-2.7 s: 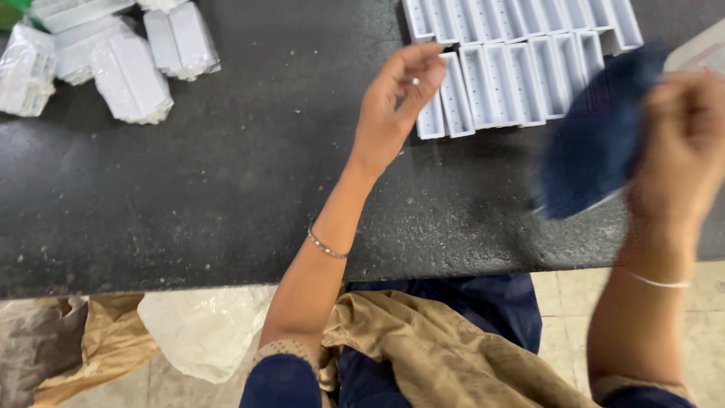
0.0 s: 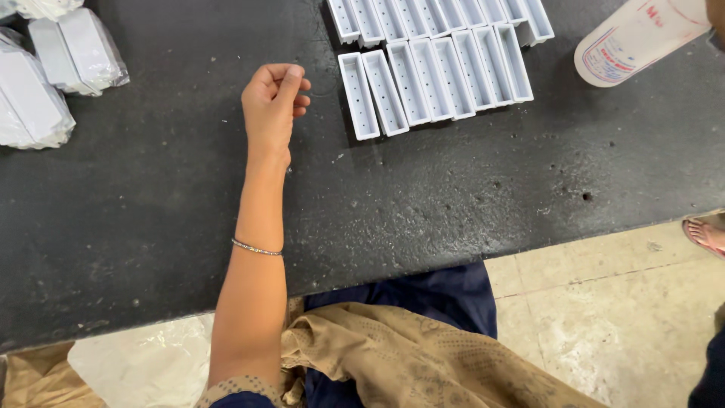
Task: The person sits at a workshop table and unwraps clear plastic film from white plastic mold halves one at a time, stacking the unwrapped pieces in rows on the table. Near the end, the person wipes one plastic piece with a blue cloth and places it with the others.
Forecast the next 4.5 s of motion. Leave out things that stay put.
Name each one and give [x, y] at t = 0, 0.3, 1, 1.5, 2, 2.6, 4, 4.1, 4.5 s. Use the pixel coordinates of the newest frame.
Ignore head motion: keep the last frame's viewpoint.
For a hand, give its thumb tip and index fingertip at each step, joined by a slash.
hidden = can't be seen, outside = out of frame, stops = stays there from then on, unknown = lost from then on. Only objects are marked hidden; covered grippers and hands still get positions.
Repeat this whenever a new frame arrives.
blue cloth: hidden outside [705, 104] hidden hidden [439, 224] [331, 190] [327, 223] [346, 180]
translucent plastic bottle with red print: hidden [646, 44] outside [657, 53] [591, 83] hidden hidden hidden hidden
white plastic mold half: [358, 96] [358, 96] [358, 96] [358, 96] [354, 98] [315, 190] [307, 188] [312, 188] [306, 206]
left hand: [297, 67]/[301, 75] [300, 68]/[300, 77] [297, 74]/[296, 81] [307, 75]/[305, 80] [362, 101]/[346, 108] [323, 205]/[305, 201] [336, 231]/[315, 214] [336, 231]/[316, 214] [332, 229]/[297, 204]

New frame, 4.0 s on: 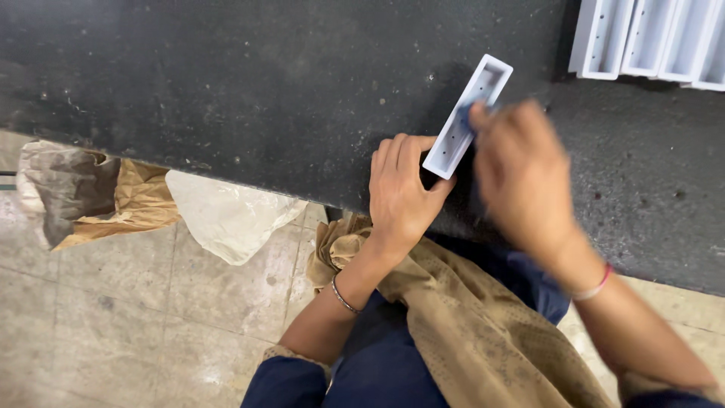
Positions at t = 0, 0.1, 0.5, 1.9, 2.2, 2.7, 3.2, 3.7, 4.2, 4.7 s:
blue cloth: [470, 122] [450, 159] [495, 117] [422, 170] [418, 169] [480, 101] [523, 125] [546, 161] [567, 170] [586, 165]
white plastic mold half: [467, 116] [472, 116] [463, 128] [476, 122] [476, 118] [462, 132] [468, 125] [471, 126] outside outside
left hand: [448, 169]/[438, 143] [448, 169]/[438, 143] [445, 164]/[424, 124] [427, 150]/[397, 96] [430, 152]/[396, 94] [444, 156]/[402, 93] [445, 157]/[423, 109] [445, 160]/[429, 118] [381, 17]/outside outside
right hand: [483, 141]/[475, 115] [469, 171]/[458, 144] [510, 84]/[500, 61] [433, 191]/[416, 163] [435, 181]/[420, 160] [507, 99]/[496, 80] [527, 68]/[523, 44] [566, 118]/[575, 89] [588, 129]/[601, 101] [616, 125]/[627, 103]

